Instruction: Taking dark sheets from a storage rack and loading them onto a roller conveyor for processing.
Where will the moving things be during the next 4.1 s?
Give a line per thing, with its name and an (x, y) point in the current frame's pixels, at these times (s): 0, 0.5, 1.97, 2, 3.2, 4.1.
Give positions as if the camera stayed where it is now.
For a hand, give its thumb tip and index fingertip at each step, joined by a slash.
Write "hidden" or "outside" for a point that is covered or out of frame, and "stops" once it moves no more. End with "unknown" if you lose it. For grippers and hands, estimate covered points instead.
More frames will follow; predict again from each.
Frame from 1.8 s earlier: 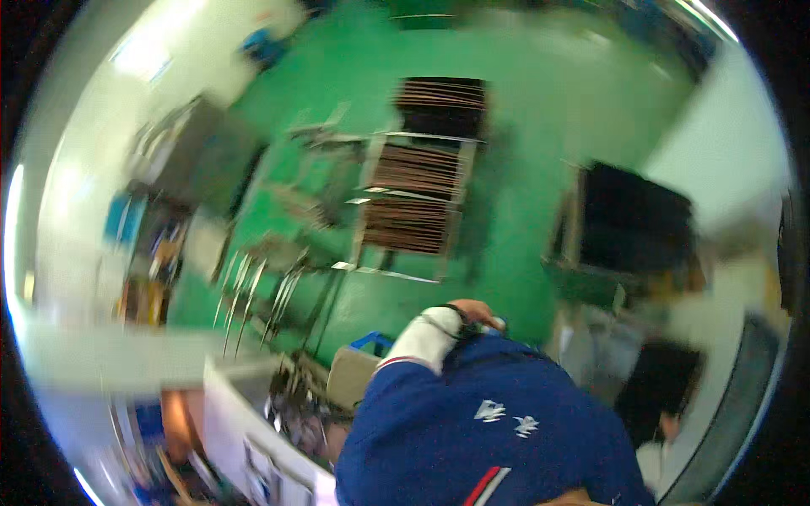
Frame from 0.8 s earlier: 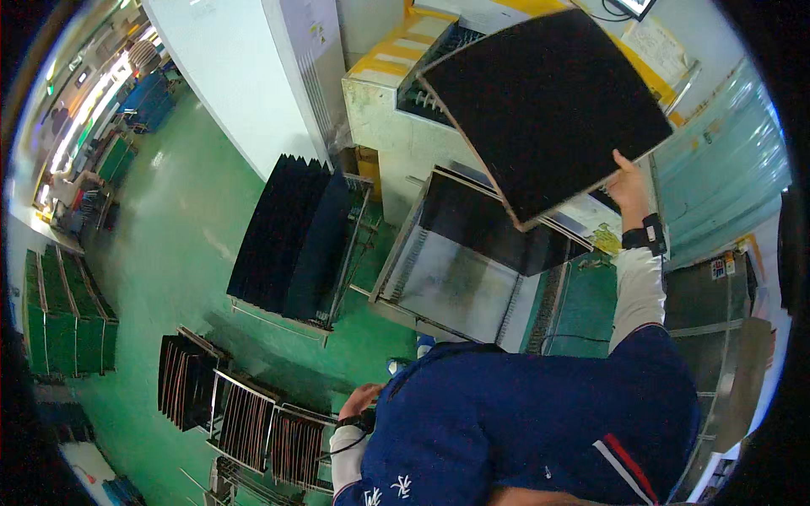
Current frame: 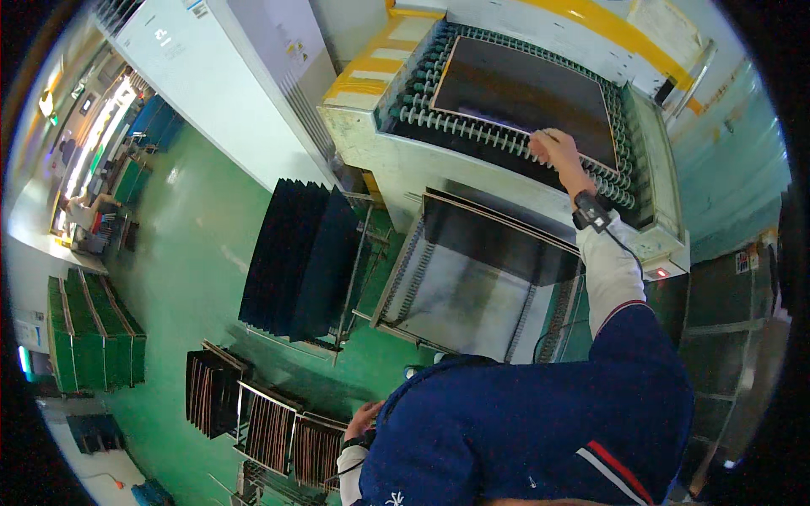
dark copper-edged sheet: (526, 91) (534, 85) hidden hidden (549, 72) (549, 72)
dark copper-edged sheet: (499, 242) (499, 242) (502, 245) (501, 245) (511, 218) (533, 162)
left hand: (380, 404)/(381, 404) (378, 411)/(378, 408) (380, 399)/(380, 399) (380, 398)/(380, 398) (362, 371)/(364, 373) (363, 373)/(364, 375)
right hand: (537, 132)/(533, 135) (528, 127)/(533, 113) (510, 260)/(511, 239) (510, 256)/(511, 236) (561, 217)/(570, 215) (569, 217)/(569, 224)

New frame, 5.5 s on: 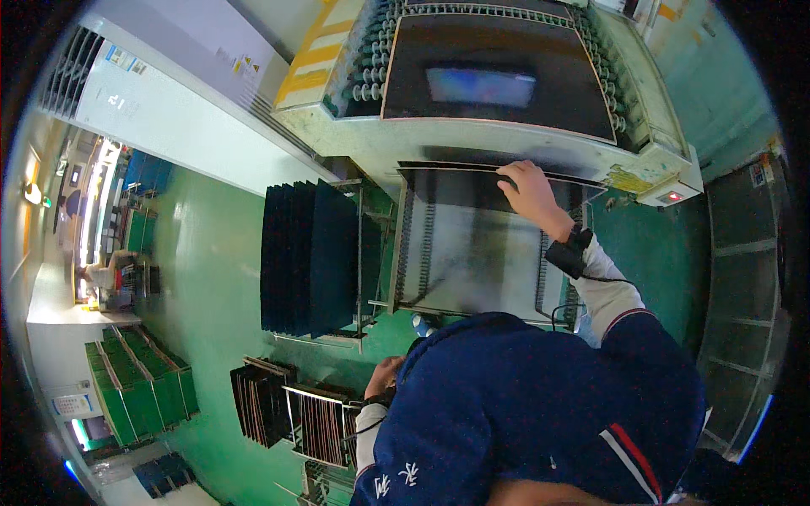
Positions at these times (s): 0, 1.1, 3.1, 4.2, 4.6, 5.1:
dark copper-edged sheet: (487, 190) (467, 191) (490, 130) (505, 139) (503, 125) (504, 113)
right hand: (503, 184)/(502, 171) (497, 173)/(496, 160) (611, 178)/(609, 166) (535, 199)/(527, 209) (533, 183)/(526, 190) (531, 170)/(525, 177)

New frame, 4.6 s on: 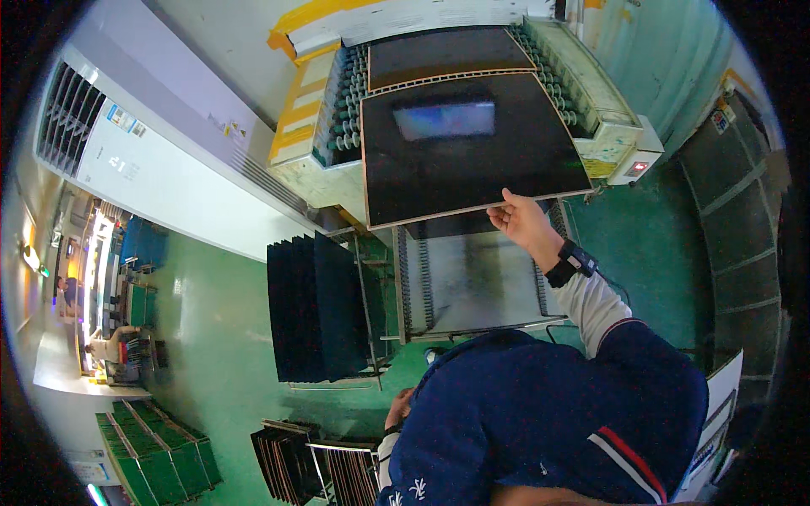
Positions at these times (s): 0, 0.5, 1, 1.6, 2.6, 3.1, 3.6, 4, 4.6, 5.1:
dark copper-edged sheet: (468, 143) (468, 132) (473, 122) (465, 116) (440, 100) stops
dark copper-edged sheet: (463, 226) (463, 226) (463, 226) (463, 226) (460, 211) (465, 209) (463, 207) (460, 206) (470, 205) (477, 182)
left hand: (413, 388)/(416, 390) (415, 386)/(418, 387) (417, 387)/(420, 385) (419, 388)/(419, 390) (421, 392)/(424, 391) (428, 396)/(430, 393) (433, 394)/(435, 392) (435, 396)/(436, 393) (436, 399)/(436, 397) (422, 409)/(424, 403)
right hand: (507, 189)/(503, 198) (503, 179)/(499, 187) (506, 173)/(502, 181) (503, 163)/(499, 172) (475, 187)/(478, 180) (475, 194)/(479, 187) (476, 186)/(474, 175) (477, 185)/(475, 174) (491, 185)/(489, 171) (507, 162)/(510, 147)

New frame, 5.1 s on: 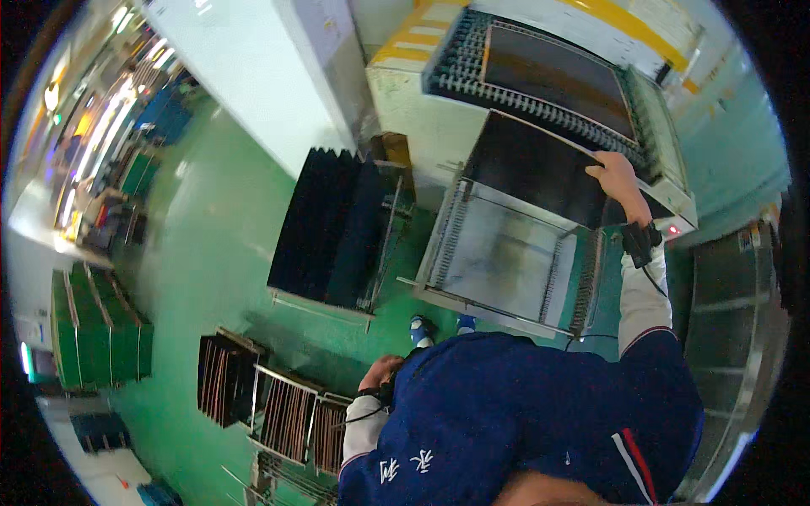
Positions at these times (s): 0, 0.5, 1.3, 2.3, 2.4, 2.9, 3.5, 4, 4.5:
dark copper-edged sheet: (551, 175) (588, 172) (549, 175) (568, 150) (566, 146) (570, 139) (570, 131) (573, 125) (569, 113)
left hand: (400, 367)/(403, 362) (394, 360)/(400, 344) (392, 352)/(397, 343) (403, 353)/(401, 347) (399, 352)/(399, 346) (400, 348)/(398, 345) (402, 347)/(401, 347) (396, 340)/(399, 342) (416, 321)/(415, 323)
right hand: (590, 169)/(595, 159) (638, 216)/(636, 211) (567, 239)/(560, 245) (574, 199)/(567, 203) (572, 195)/(564, 198) (573, 184)/(566, 191) (569, 173)/(561, 179) (569, 167)/(562, 173) (567, 159)/(557, 165)

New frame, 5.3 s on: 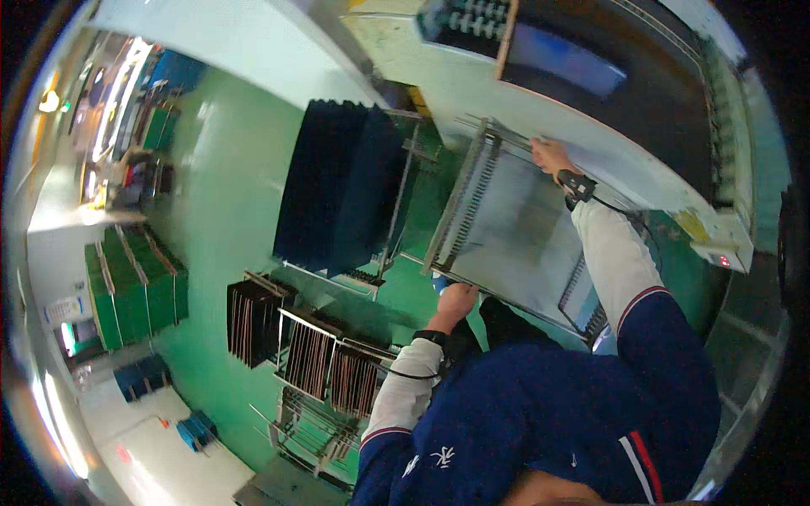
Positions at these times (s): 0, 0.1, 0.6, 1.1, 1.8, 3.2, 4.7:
slotted metal rack: (525, 234) (530, 232) (520, 239) (532, 235) (540, 233) (485, 321) (343, 461)
left hand: (477, 286)/(468, 294) (478, 285)/(471, 295) (484, 293)/(482, 301) (487, 287)/(492, 301) (496, 295)/(494, 300) (419, 374)/(413, 367) (365, 483)/(367, 482)
right hand: (531, 139)/(534, 154) (531, 139)/(535, 151) (537, 147)/(541, 154) (551, 138)/(549, 138) (564, 139)/(566, 137) (559, 228)/(569, 229) (311, 384)/(306, 374)

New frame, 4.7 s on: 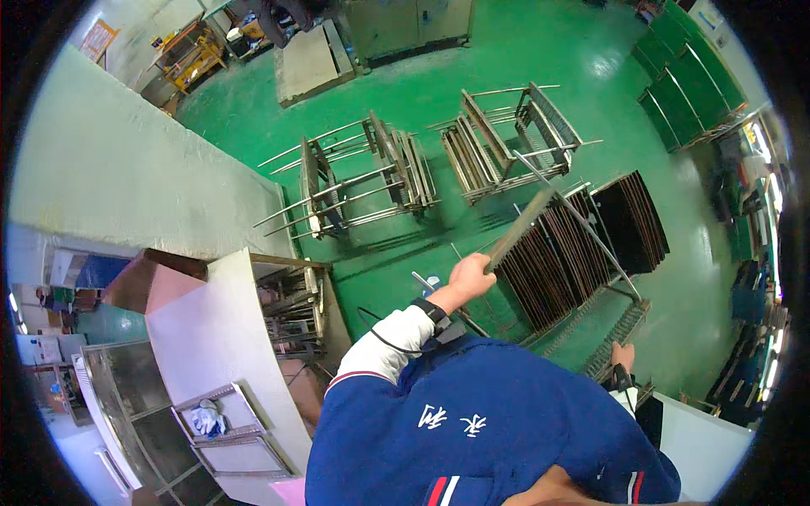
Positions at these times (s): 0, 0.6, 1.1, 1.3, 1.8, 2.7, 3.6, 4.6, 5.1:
slotted metal rack: (544, 291) (499, 217) (390, 142) (346, 134) (316, 141) (333, 140) (377, 138) stops
left hand: (490, 277)/(484, 271) (418, 219)/(406, 219) (304, 162)/(293, 172) (270, 160)/(263, 169) (255, 171)/(251, 180) (269, 172)/(261, 170) (500, 220)/(492, 217) (515, 229)/(498, 228) (515, 225)/(503, 232)
right hand: (615, 344)/(622, 349) (587, 246)/(597, 249) (485, 119)/(498, 113) (431, 96)/(444, 88) (379, 106)/(388, 98) (398, 134)/(400, 129) (543, 349)/(538, 357) (554, 325)/(546, 341) (551, 327)/(537, 335)

